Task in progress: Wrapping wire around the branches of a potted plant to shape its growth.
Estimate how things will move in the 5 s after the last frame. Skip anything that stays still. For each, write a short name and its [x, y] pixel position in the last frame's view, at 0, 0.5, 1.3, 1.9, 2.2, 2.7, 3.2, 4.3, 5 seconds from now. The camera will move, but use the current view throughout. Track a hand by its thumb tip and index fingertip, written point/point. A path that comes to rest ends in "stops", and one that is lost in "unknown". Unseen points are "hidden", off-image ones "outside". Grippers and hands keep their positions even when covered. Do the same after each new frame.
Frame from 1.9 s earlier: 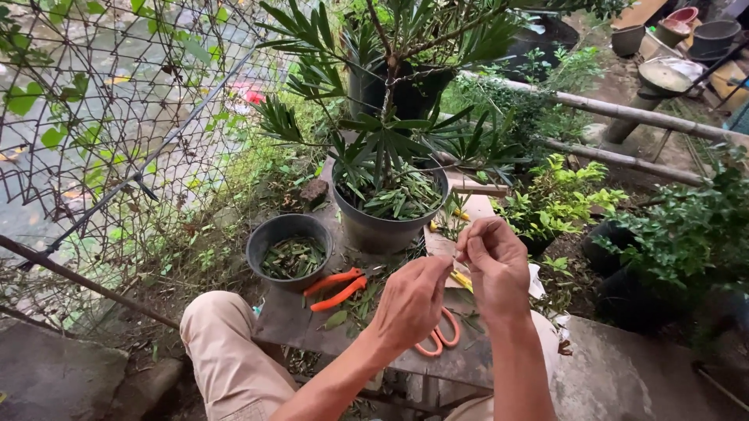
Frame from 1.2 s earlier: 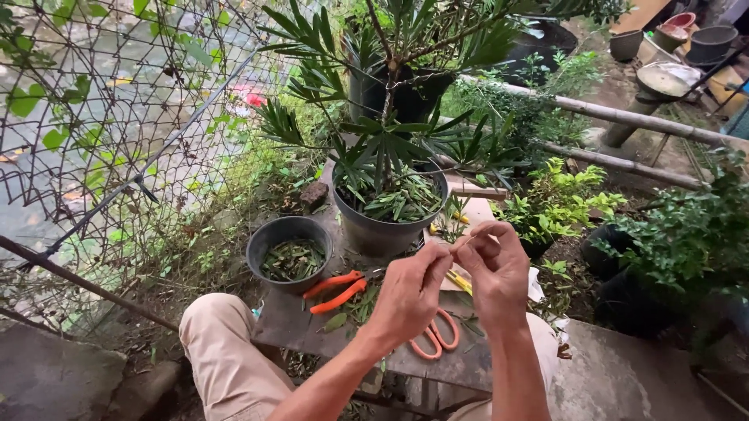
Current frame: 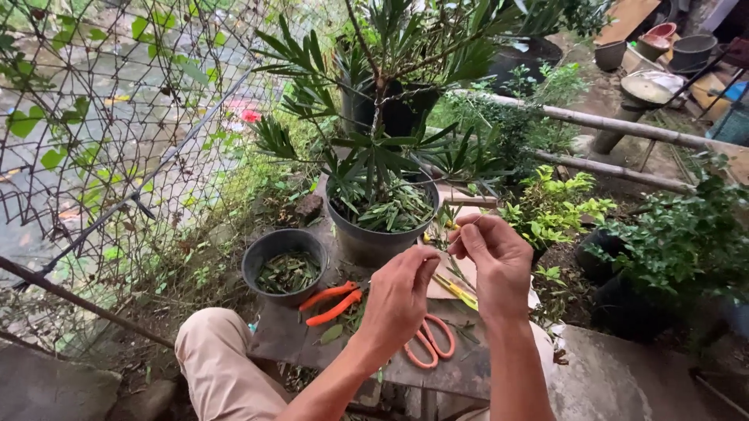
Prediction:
thin dark wire: [445, 249] [445, 256] [422, 245] [422, 247] [426, 253] [421, 257] [428, 265] [433, 281] [434, 271]
left hand: [437, 262]/[439, 259] [431, 273]/[433, 271] [403, 250]/[412, 258] [409, 258]/[417, 253] [416, 259]/[425, 259] [420, 262]/[423, 261] [424, 274]/[431, 277] [419, 293]/[422, 301] [413, 282]/[428, 285]
right hand: [463, 226]/[457, 224] [462, 228]/[462, 225] [441, 237]/[437, 234] [441, 235]/[440, 237] [439, 239]/[439, 239] [425, 251]/[433, 243] [431, 247]/[433, 243] [449, 241]/[445, 255] [460, 228]/[453, 238]

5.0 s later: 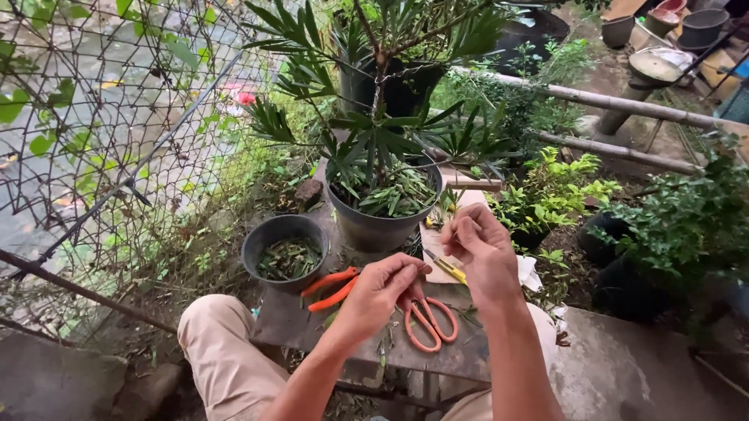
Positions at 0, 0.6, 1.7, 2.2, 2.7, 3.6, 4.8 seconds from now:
left hand: [415, 269]/[430, 272] [433, 281]/[431, 292] [422, 271]/[431, 271] [428, 285]/[435, 280] [420, 291]/[422, 298] [420, 276]/[434, 268] [429, 290]/[430, 301]
right hand: [463, 213]/[456, 224] [452, 223]/[449, 234] [452, 221]/[449, 221] [457, 221]/[453, 226] [447, 235]/[443, 240] [444, 232]/[439, 230] [452, 234]/[444, 233]

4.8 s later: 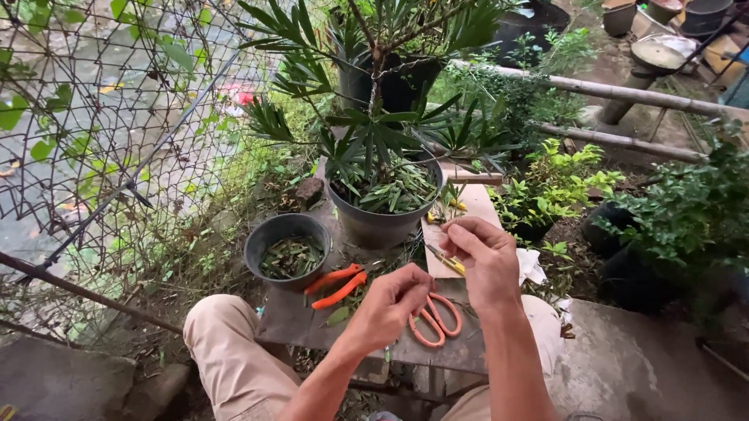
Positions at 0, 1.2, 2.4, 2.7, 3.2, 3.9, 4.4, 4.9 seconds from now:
thin dark wire: [440, 260] [436, 242] [419, 248] [420, 251] [426, 257] [426, 248] [423, 242] [430, 247]
left hand: [429, 287]/[430, 298] [406, 267]/[409, 279] [406, 249]/[415, 252] [409, 261]/[414, 252] [414, 265]/[419, 275] [412, 270]/[419, 261] [406, 256]/[419, 254] [415, 257]/[427, 257]
right hand: [451, 230]/[443, 230] [470, 219]/[464, 213] [427, 245]/[419, 242] [424, 247]/[419, 248] [442, 243]/[443, 242] [437, 231]/[439, 230] [435, 229]/[434, 228] [445, 227]/[445, 227]

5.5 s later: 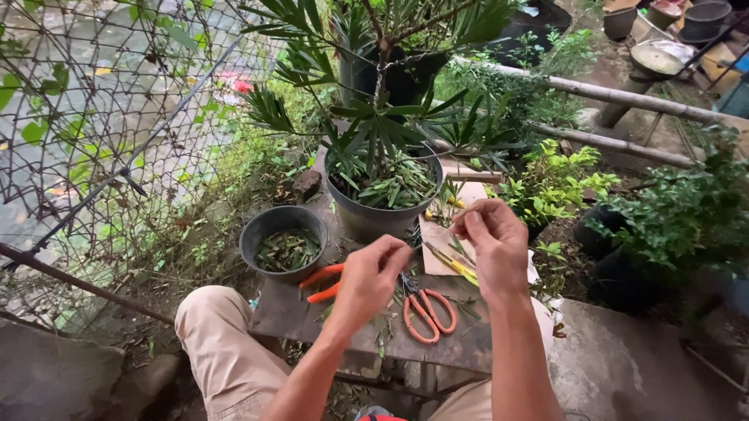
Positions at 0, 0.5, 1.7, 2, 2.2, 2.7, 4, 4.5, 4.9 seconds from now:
thin dark wire: [434, 233] [431, 237] [424, 246] [419, 239] [415, 238] [421, 239] [428, 205] [423, 141] [410, 99]
left hand: [407, 255]/[412, 260] [402, 255]/[402, 258] [390, 264]/[391, 266] [382, 257]/[383, 260] [382, 259]/[382, 261] [392, 268]/[391, 274] [348, 203]/[348, 198] [387, 137]/[387, 129] [384, 148]/[387, 134]
right hand: [470, 211]/[469, 211] [471, 213]/[472, 214] [472, 223]/[470, 221] [470, 218]/[468, 219] [467, 218]/[464, 216] [455, 216]/[454, 212] [447, 214]/[443, 209] [430, 185]/[428, 172] [441, 71]/[433, 66]

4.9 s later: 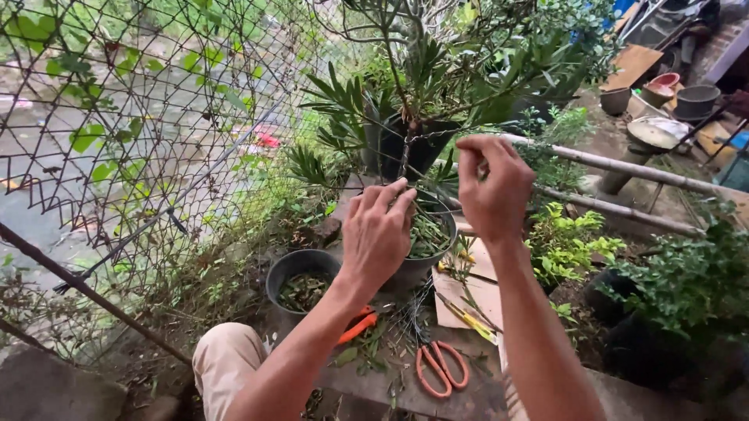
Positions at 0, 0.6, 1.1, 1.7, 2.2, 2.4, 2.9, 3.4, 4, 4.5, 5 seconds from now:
thin dark wire: [435, 167] [437, 126] [460, 124] [456, 128] [454, 123] [453, 123] [456, 125] [457, 133] [456, 109] [460, 125] [456, 146]
left hand: [411, 206]/[414, 194] [436, 187]/[415, 174] [452, 149]/[448, 133] [432, 135]/[440, 127] [433, 135]/[442, 125] [433, 135]/[444, 123] [433, 135]/[443, 128] [434, 136]/[444, 128] [445, 122]/[440, 139] [433, 135]/[440, 130] [431, 134]/[439, 129]
right hand: [463, 148]/[456, 143] [471, 121]/[464, 116] [469, 129]/[457, 120] [467, 130]/[464, 130] [462, 131]/[470, 130] [466, 134]/[468, 134] [474, 123]/[478, 136] [476, 139]/[455, 153] [460, 104]/[462, 92] [479, 130]/[480, 132] [462, 165]/[463, 160]

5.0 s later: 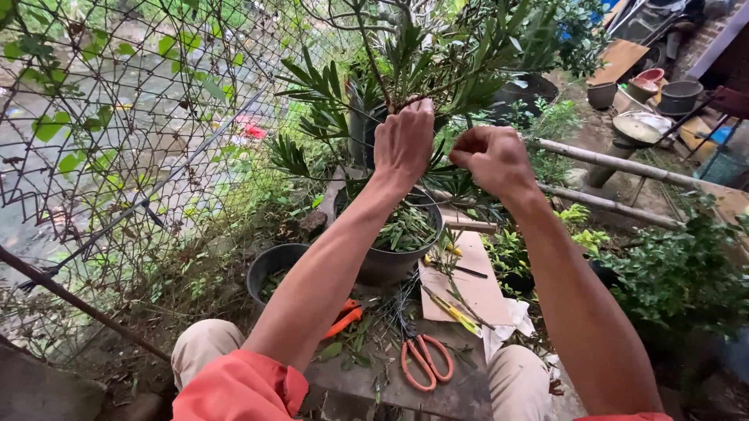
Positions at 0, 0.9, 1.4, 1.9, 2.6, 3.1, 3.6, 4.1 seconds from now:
thin dark wire: [441, 138] [444, 125] [454, 108] [447, 117] [438, 125] [437, 126] [448, 114] [432, 128]
left hand: [416, 126]/[424, 120] [418, 127]/[429, 125] [434, 115]/[426, 131] [428, 115]/[425, 128] [417, 121]/[406, 140] [413, 129]/[414, 128] [410, 129]/[414, 128] [423, 118]/[405, 133]
right hand: [448, 157]/[448, 152] [444, 131]/[450, 128] [482, 107]/[477, 108] [462, 118]/[452, 108] [454, 128]/[450, 124] [453, 159]/[446, 158] [479, 92]/[474, 100] [442, 133]/[448, 135]

